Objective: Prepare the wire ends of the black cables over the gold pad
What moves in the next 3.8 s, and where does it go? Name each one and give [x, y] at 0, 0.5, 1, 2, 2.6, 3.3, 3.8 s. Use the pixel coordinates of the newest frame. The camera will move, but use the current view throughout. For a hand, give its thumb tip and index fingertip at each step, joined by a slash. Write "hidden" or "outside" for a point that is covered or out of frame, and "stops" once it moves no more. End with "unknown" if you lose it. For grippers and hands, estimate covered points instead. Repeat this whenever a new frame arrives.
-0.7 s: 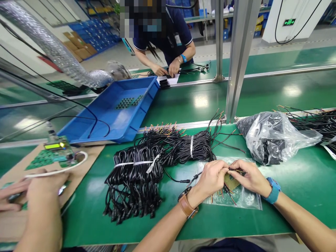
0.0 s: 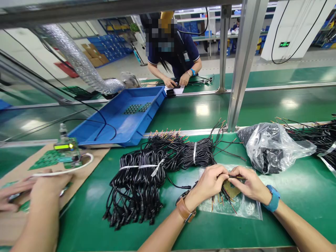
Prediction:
black cable with stripped wire ends: [226, 175] [219, 177] hidden hidden hidden hidden hidden
black cable with stripped wire ends: hidden hidden [232, 155] [228, 177] stops
small black cable sleeve: hidden hidden hidden [240, 169] [233, 176] [237, 170] [240, 166]
left hand: [226, 175]/[226, 181] [222, 180]/[224, 183] [228, 164]/[230, 164] [226, 174]/[226, 180] [226, 174]/[225, 179] [227, 175]/[224, 179] [231, 177]/[232, 176]
right hand: [230, 181]/[230, 180] [263, 157]/[262, 159] [263, 158]/[260, 157] [241, 172]/[239, 170] [236, 180]/[234, 180] [238, 167]/[233, 163] [241, 168]/[238, 165]

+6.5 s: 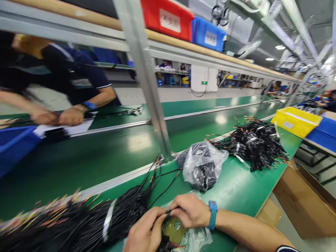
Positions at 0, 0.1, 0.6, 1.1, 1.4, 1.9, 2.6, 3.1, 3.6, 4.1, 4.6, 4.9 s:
black cable with stripped wire ends: hidden hidden hidden hidden hidden hidden hidden [177, 174] [173, 219] [175, 218] stops
small black cable sleeve: hidden hidden hidden hidden hidden hidden hidden hidden [201, 171] [175, 217] [176, 214] [177, 213]
left hand: [163, 214]/[166, 217] [163, 215]/[168, 222] [166, 216]/[170, 217] [162, 220]/[166, 225] [163, 218]/[166, 225] [162, 218]/[166, 224] [164, 216]/[168, 210] [173, 183]/[175, 183] [174, 223]/[174, 227] [168, 224]/[173, 226] [164, 226]/[172, 228] [166, 223]/[173, 225]
right hand: [171, 215]/[169, 214] [172, 217]/[169, 219] [175, 215]/[171, 214] [172, 220]/[169, 222] [170, 221]/[168, 221] [167, 221]/[167, 223] [206, 181]/[206, 182] [204, 179]/[204, 183] [201, 173]/[202, 173] [179, 216]/[180, 221] [182, 206]/[182, 212] [179, 212]/[181, 218]

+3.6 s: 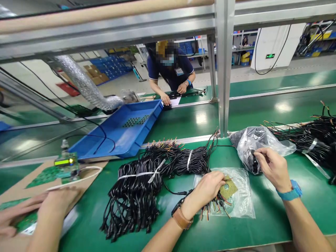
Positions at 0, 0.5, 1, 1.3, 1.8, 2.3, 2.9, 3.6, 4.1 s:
small black cable sleeve: [254, 153] [226, 178] [227, 177] [227, 176] [228, 174] [229, 171] [229, 173] [226, 177] [226, 179]
left hand: [224, 182]/[224, 184] [219, 180]/[222, 183] [217, 180]/[221, 185] [218, 179]/[222, 183] [224, 181]/[227, 181] [225, 185]/[226, 182] [224, 178]/[226, 187] [224, 182]/[225, 189] [224, 185]/[226, 188]
right hand: [255, 155]/[255, 155] [229, 179]/[229, 183] [232, 173]/[231, 178] [230, 177]/[230, 182] [236, 166]/[235, 170] [231, 171]/[228, 169] [229, 175]/[228, 173] [227, 178]/[225, 177] [228, 180]/[225, 179]

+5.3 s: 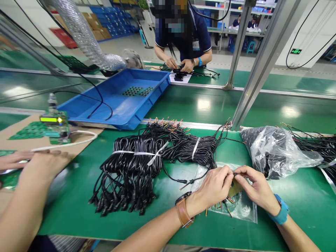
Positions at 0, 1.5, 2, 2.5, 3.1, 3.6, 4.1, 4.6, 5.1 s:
black cable with stripped wire ends: [232, 174] [225, 170] [224, 171] [226, 169] [228, 172] [227, 174] [222, 177] hidden hidden
small black cable sleeve: [235, 174] hidden hidden [228, 170] [232, 174] [231, 175] hidden hidden hidden
right hand: [236, 176]/[234, 176] [222, 176]/[225, 172] [219, 175]/[223, 172] [226, 174]/[228, 171] [232, 177]/[231, 176] [231, 178]/[230, 179] [269, 158]/[265, 161] [261, 160]/[260, 160] [260, 159]/[260, 162]

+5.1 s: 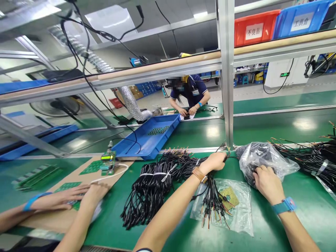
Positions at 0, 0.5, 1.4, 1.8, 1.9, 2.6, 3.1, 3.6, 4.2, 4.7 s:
black cable with stripped wire ends: [225, 157] [224, 162] [227, 193] [226, 192] [226, 192] [228, 190] [229, 184] [227, 183] [229, 187] [229, 187]
small black cable sleeve: hidden hidden hidden hidden [238, 177] [237, 180] [236, 181] [233, 181] [231, 183] [233, 186]
left hand: [222, 164]/[224, 160] [224, 166]/[226, 167] [227, 192]/[225, 195] [224, 191]/[224, 195] [223, 191]/[223, 195] [222, 188]/[225, 192] [224, 186]/[224, 190] [223, 185]/[223, 190] [230, 189]/[229, 190] [227, 188]/[228, 193]
right hand: [255, 173]/[257, 176] [259, 175]/[257, 177] [254, 166]/[258, 171] [241, 178]/[239, 174] [238, 180]/[235, 176] [237, 182]/[236, 182] [234, 179]/[236, 181] [232, 178]/[234, 180] [231, 182]/[232, 184] [232, 184]/[232, 186]

